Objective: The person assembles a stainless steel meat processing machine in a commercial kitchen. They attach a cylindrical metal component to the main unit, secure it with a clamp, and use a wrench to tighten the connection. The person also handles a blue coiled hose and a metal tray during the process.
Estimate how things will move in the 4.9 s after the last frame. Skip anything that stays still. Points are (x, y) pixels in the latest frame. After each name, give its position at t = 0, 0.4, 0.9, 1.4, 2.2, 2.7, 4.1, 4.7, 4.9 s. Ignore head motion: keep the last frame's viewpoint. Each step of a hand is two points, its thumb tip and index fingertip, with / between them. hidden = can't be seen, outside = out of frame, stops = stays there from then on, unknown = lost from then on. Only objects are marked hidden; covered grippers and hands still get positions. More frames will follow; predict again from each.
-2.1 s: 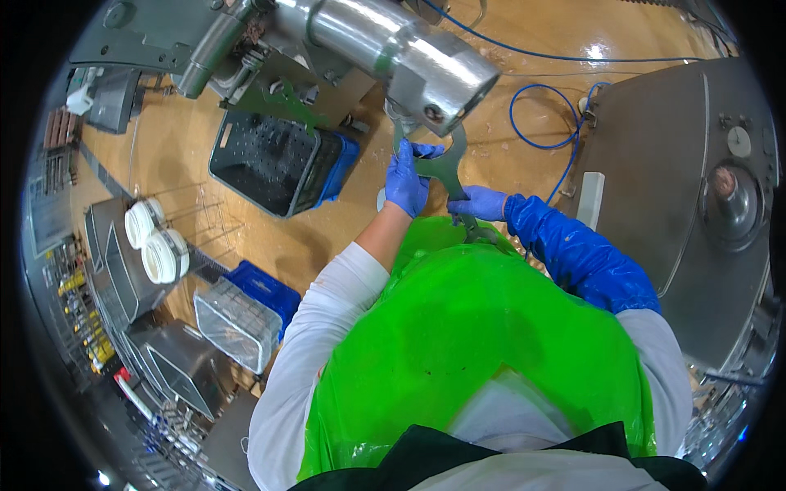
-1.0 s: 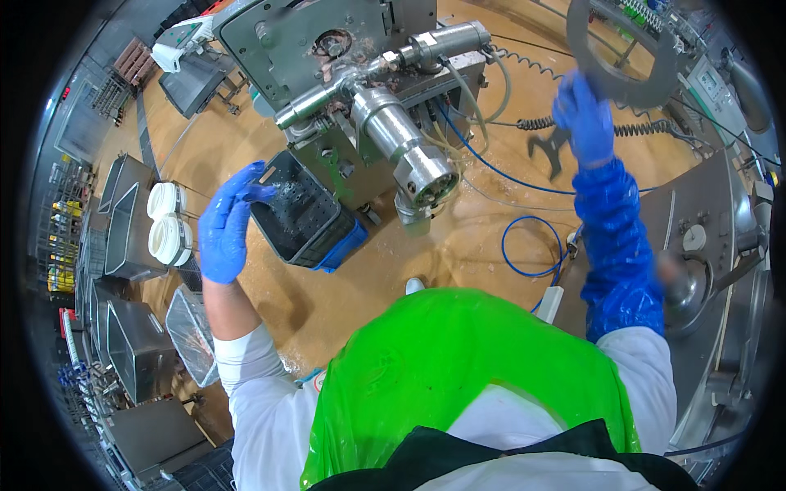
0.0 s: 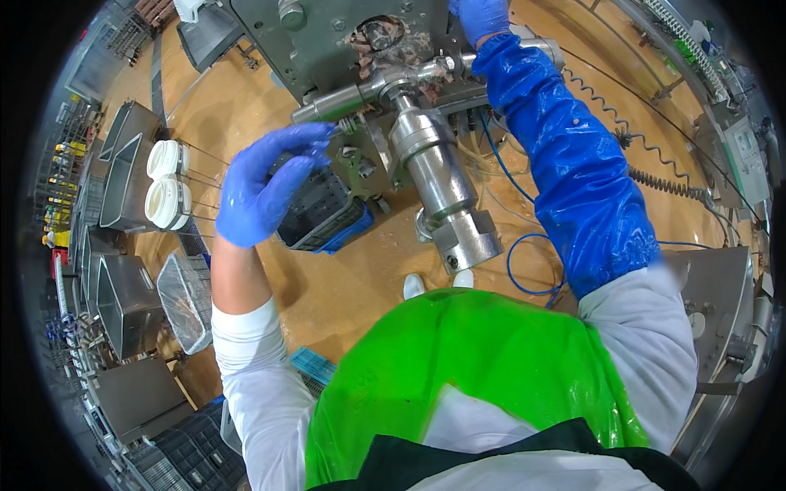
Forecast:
large double-ended steel wrench: (452, 17) (473, 11) (506, 3) (501, 14) (520, 136) (500, 139) (242, 245) (296, 240) (297, 297)
left hand: (306, 157)/(319, 128) outside outside outside (587, 158)/(571, 134) (563, 221)/(556, 203) (253, 266)/(252, 273) (316, 270)/(301, 271) (320, 321)/(309, 324)
right hand: outside outside outside outside/(458, 6) (494, 90)/(486, 76) (505, 150)/(491, 155) (442, 77)/(444, 45) (434, 75)/(424, 52) (443, 110)/(440, 96)

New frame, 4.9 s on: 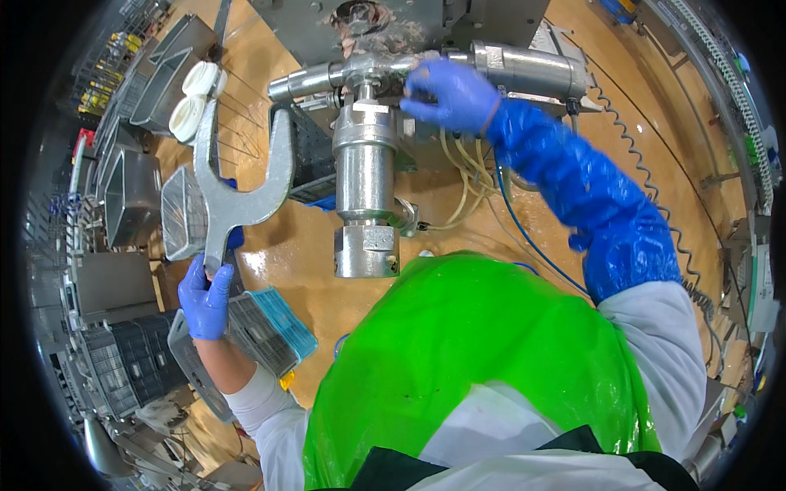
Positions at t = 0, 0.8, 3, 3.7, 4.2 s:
large double-ended steel wrench: (219, 239) (204, 299) (192, 350) (219, 320) (163, 64)
left hand: (227, 266)/(222, 265) (218, 317)/(216, 322) (199, 362)/(202, 366) (224, 331)/(225, 338) (159, 95)/(161, 75)
right hand: (413, 105)/(420, 90) (436, 93)/(444, 81) (110, 209)/(111, 200) (210, 232)/(216, 225) (343, 249)/(343, 238)

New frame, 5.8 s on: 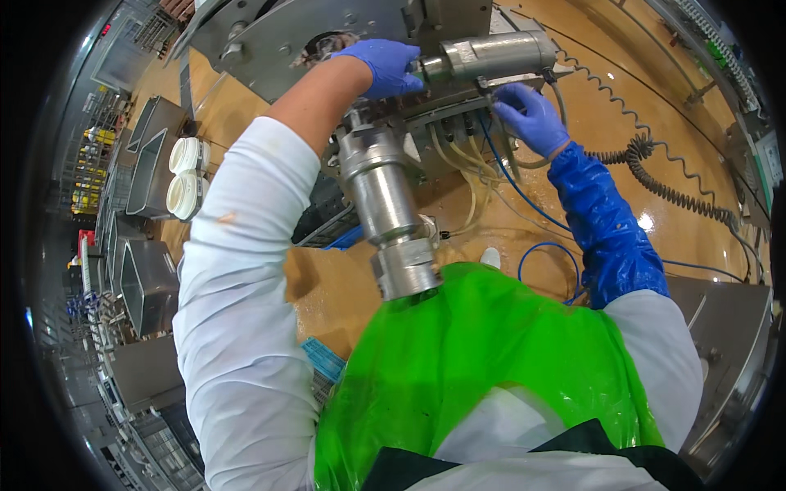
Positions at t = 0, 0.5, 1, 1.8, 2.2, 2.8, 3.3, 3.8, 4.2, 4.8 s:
steel pneumatic cylinder with piston rod and hoses: (491, 58) (491, 58) (491, 58) (487, 68) (510, 65) (531, 59) (535, 62) (591, 29) (611, 11) (565, 13)
left hand: (420, 80)/(413, 57) (419, 81)/(409, 57) (472, 97)/(452, 83) (482, 100)/(474, 116) (507, 91)/(504, 108) (546, 84)/(542, 100) (550, 78)/(540, 87) (601, 70)/(592, 78) (571, 46)/(561, 47) (537, 65)/(523, 48)
right hand: (503, 101)/(504, 92) (562, 77)/(559, 72) (542, 23)/(525, 24) (452, 49)/(449, 78) (475, 48)/(464, 73) (445, 57)/(434, 72) (431, 99)/(431, 92) (539, 8)/(520, 3) outside (545, 10)/(543, 9)

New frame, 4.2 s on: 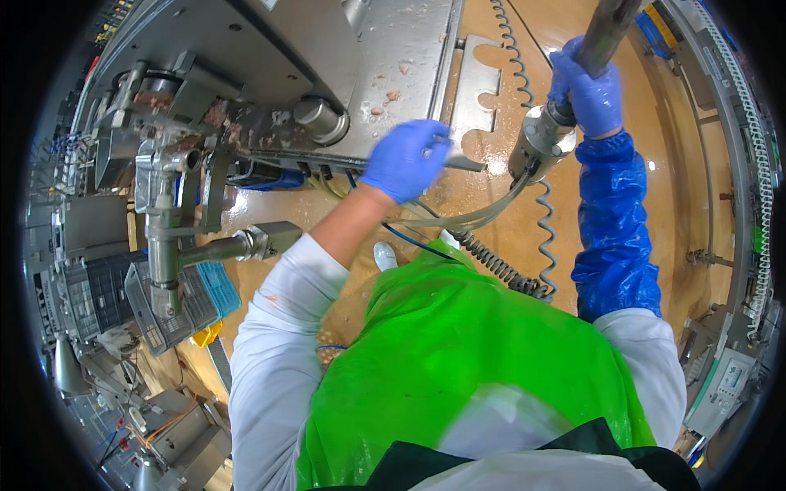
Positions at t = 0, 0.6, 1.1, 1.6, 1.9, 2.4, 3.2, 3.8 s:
steel pneumatic cylinder with piston rod and hoses: (547, 133) (512, 85) (506, 89) (488, 81) (471, 103) (454, 112) stops
left hand: (453, 147)/(445, 139) (427, 139)/(422, 109) (428, 141)/(423, 110) (429, 142)/(424, 111) (432, 139)/(426, 110) (216, 280)/(208, 281) (179, 271)/(184, 246) (205, 260)/(206, 247)
right hand: (549, 57)/(557, 57) (502, 64)/(505, 62) (488, 81)/(491, 77) (474, 94)/(475, 87) (494, 93)/(488, 80) (529, 70)/(538, 54) (279, 159)/(271, 157) (226, 265)/(220, 245)

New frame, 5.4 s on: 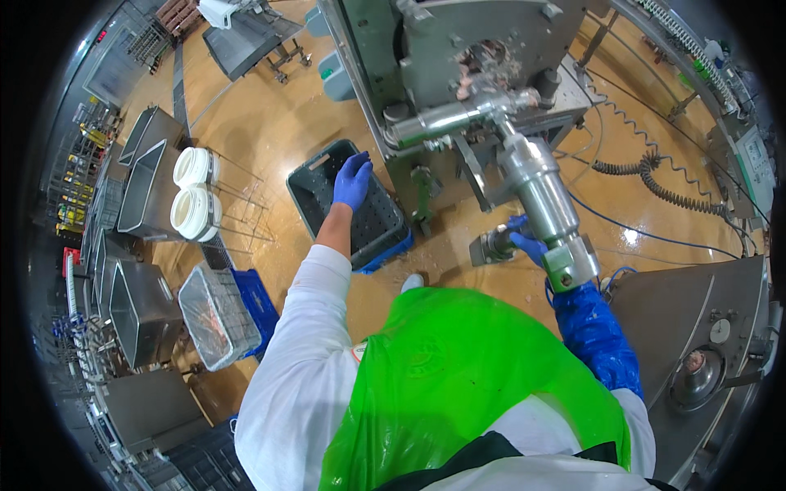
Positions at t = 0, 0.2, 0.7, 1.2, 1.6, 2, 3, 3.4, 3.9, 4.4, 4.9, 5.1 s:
large double-ended steel wrench: hidden outside (385, 84) (389, 215) (393, 295) (465, 280) (461, 276) (494, 303) (417, 296) (337, 202) (425, 283) (455, 291)
left hand: (369, 165)/(366, 155) (325, 90)/(326, 84) unknown
right hand: (519, 239)/(524, 216) (518, 236)/(525, 217) (516, 241)/(523, 225) (530, 278)/(543, 266) (499, 318)/(504, 307) (461, 319)/(462, 313) (445, 293)/(432, 298) (489, 329)/(484, 338) (489, 295)/(507, 285) (505, 240)/(509, 233) (470, 292)/(470, 288) (491, 284)/(477, 286)

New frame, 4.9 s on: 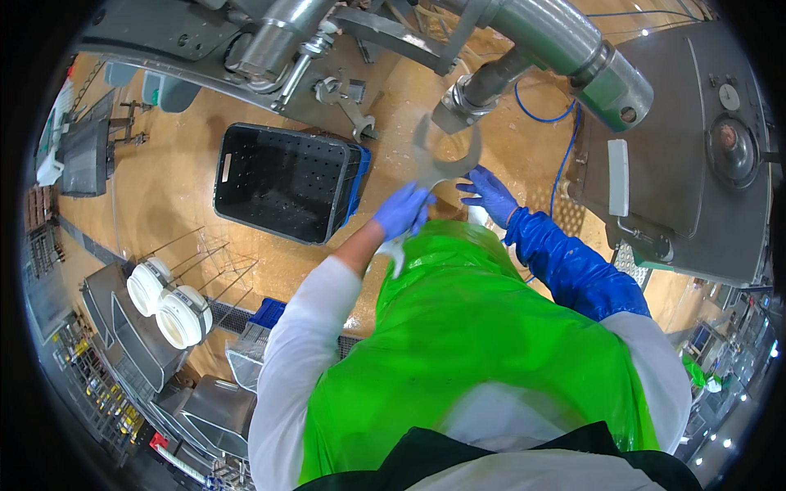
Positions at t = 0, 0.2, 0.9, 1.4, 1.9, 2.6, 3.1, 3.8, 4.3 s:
large double-ended steel wrench: (420, 194) (455, 175) (457, 153) (512, 148) (465, 190) (208, 146) (194, 86) hidden hidden
left hand: (424, 190)/(428, 202) (462, 170)/(461, 179) (459, 145)/(463, 158) (505, 129)/(513, 133) (474, 177)/(477, 177) (210, 133)/(215, 134) (203, 74)/(194, 73) (472, 127)/(458, 91) (479, 138)/(449, 113)
right hand: (472, 169)/(467, 163) (486, 144)/(472, 156) (479, 119)/(476, 123) (517, 171)/(516, 163) (503, 122)/(511, 99) (464, 110)/(483, 82) (498, 109)/(492, 84) (483, 94)/(480, 89) (472, 101)/(465, 99)

